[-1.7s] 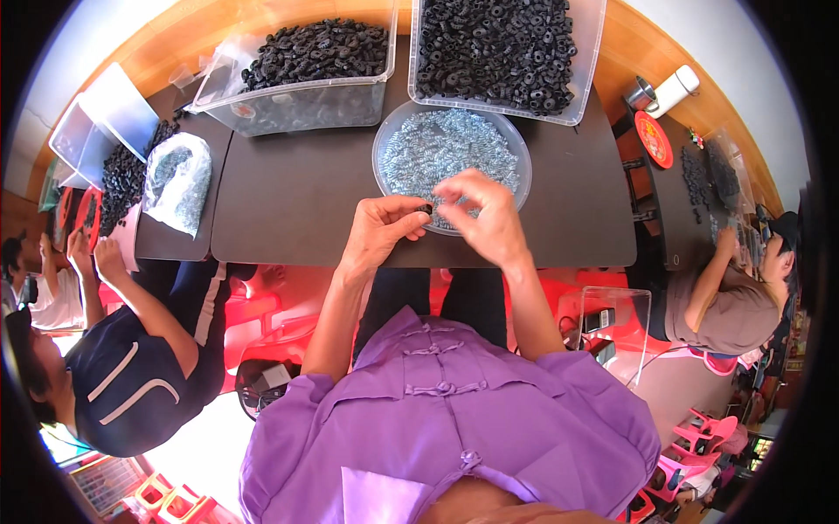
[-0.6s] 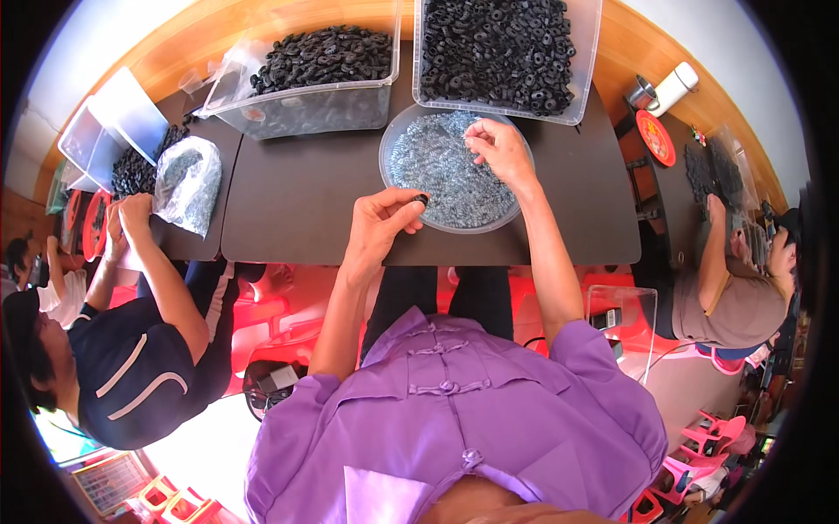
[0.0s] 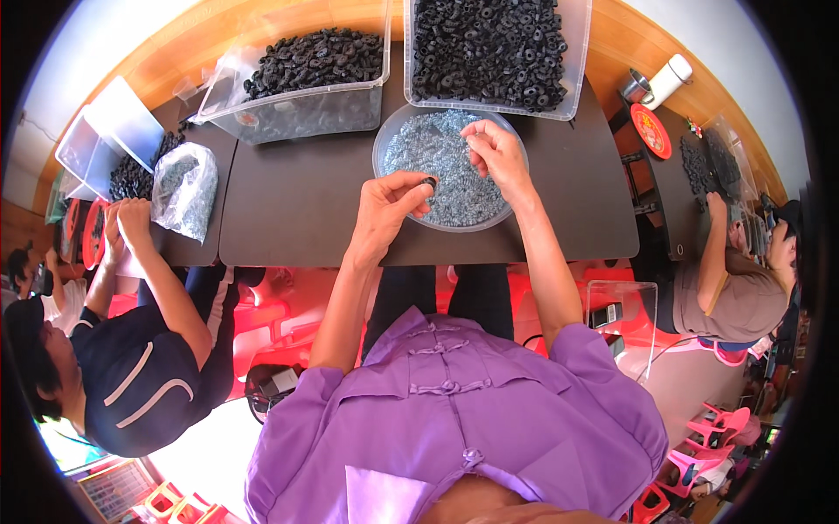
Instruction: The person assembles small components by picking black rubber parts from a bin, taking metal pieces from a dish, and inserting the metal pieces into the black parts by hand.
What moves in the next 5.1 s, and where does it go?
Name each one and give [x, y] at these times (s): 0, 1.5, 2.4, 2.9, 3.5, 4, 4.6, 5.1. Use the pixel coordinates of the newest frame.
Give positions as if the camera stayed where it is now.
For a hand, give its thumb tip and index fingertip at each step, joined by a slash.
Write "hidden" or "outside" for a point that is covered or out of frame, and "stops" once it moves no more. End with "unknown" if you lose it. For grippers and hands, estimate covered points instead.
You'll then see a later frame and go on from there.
small black rubber ring part: [429, 182] [419, 186] [411, 189] [407, 192] [434, 192] [431, 197] [432, 202] [432, 204]
left hand: [427, 187]/[433, 181] [420, 191]/[423, 181] [411, 193]/[415, 184] [408, 196]/[411, 186] [433, 198]/[438, 186] [431, 203]/[434, 192] [431, 208]/[434, 199] [428, 211]/[433, 200]
right hand: [468, 138]/[462, 141] [450, 139]/[450, 133] [459, 76]/[458, 71] [471, 72]/[474, 69] [449, 188]/[442, 178] [441, 192]/[434, 182] [445, 202]/[452, 197] [443, 203]/[453, 202]

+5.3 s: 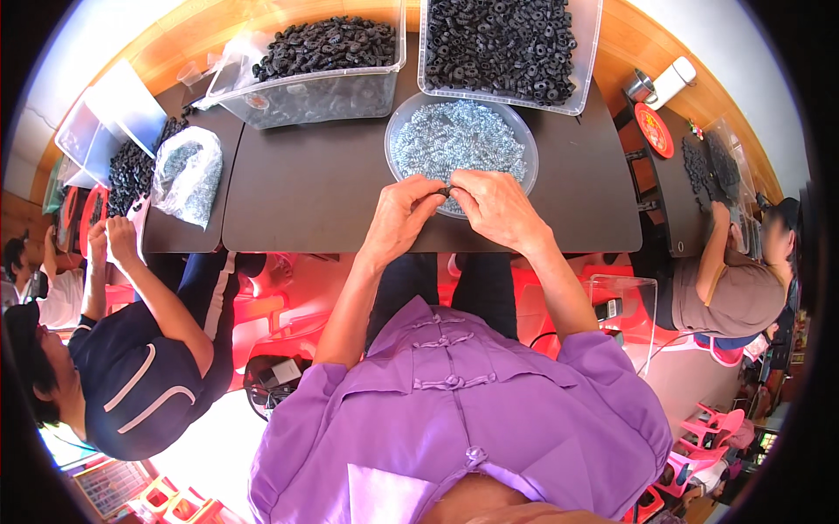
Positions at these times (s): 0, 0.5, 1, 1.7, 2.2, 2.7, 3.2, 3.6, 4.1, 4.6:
small black rubber ring part: [444, 191] [442, 186] [437, 180] hidden hidden hidden hidden [419, 173] stops
left hand: [439, 199]/[442, 189] [439, 192]/[440, 185] [436, 182]/[432, 176] [424, 179]/[425, 173] [421, 179]/[419, 179] [419, 181]/[428, 191] [418, 180]/[430, 187] [414, 178]/[427, 177] [420, 182]/[426, 180] [416, 177]/[419, 169]
right hand: [457, 190]/[462, 189] [453, 187]/[457, 187] [447, 193]/[449, 177] [436, 191]/[437, 178] [428, 192]/[431, 175] [422, 191]/[427, 172] [425, 191]/[432, 178] [419, 185]/[428, 167] [424, 190]/[432, 169] [423, 188]/[425, 160]

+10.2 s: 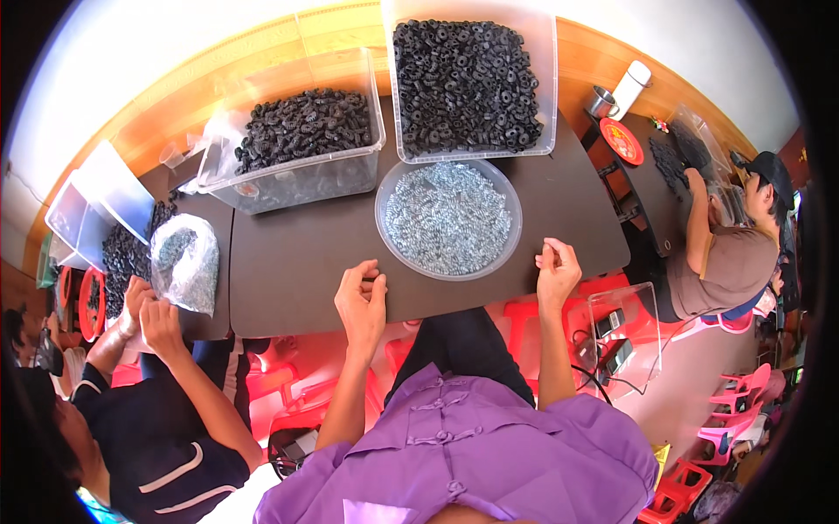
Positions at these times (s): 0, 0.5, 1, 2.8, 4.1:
small black rubber ring part: hidden hidden [484, 150] [438, 184] [438, 187]
left hand: [379, 276]/[374, 262] [375, 273]/[374, 267] [370, 269]/[371, 263] [434, 187]/[437, 181] [438, 192]/[439, 188]
right hand: [548, 244]/[547, 240] [510, 180]/[512, 166] [477, 157]/[479, 146] [462, 183]/[457, 175] [435, 130]/[428, 121]

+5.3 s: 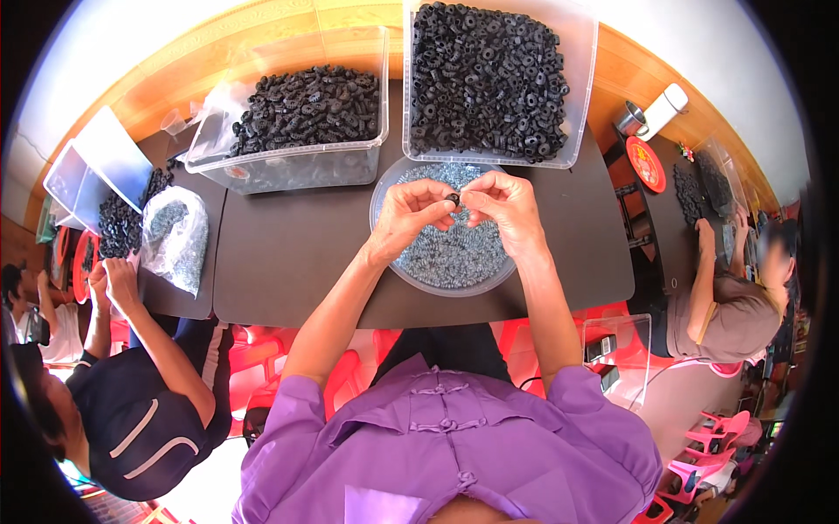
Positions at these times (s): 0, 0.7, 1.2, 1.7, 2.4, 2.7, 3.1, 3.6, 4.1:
small black rubber ring part: [452, 199] [455, 200] [456, 205] [452, 205] [445, 200] [441, 192] [435, 181] [445, 185] [443, 195]
left hand: [450, 202]/[455, 198] [454, 205]/[458, 199] [454, 212]/[456, 204] [452, 214]/[452, 204] [445, 208]/[442, 201] [437, 197]/[437, 195] [435, 188]/[438, 188] [439, 185]/[447, 188] [439, 193]/[447, 200]
right hand: [464, 194]/[464, 192] [473, 198]/[465, 188] [470, 204]/[464, 196] [464, 203]/[461, 197] [449, 215]/[449, 193] [441, 206]/[440, 179] [439, 196]/[438, 169] [440, 198]/[447, 173] [439, 201]/[447, 180]

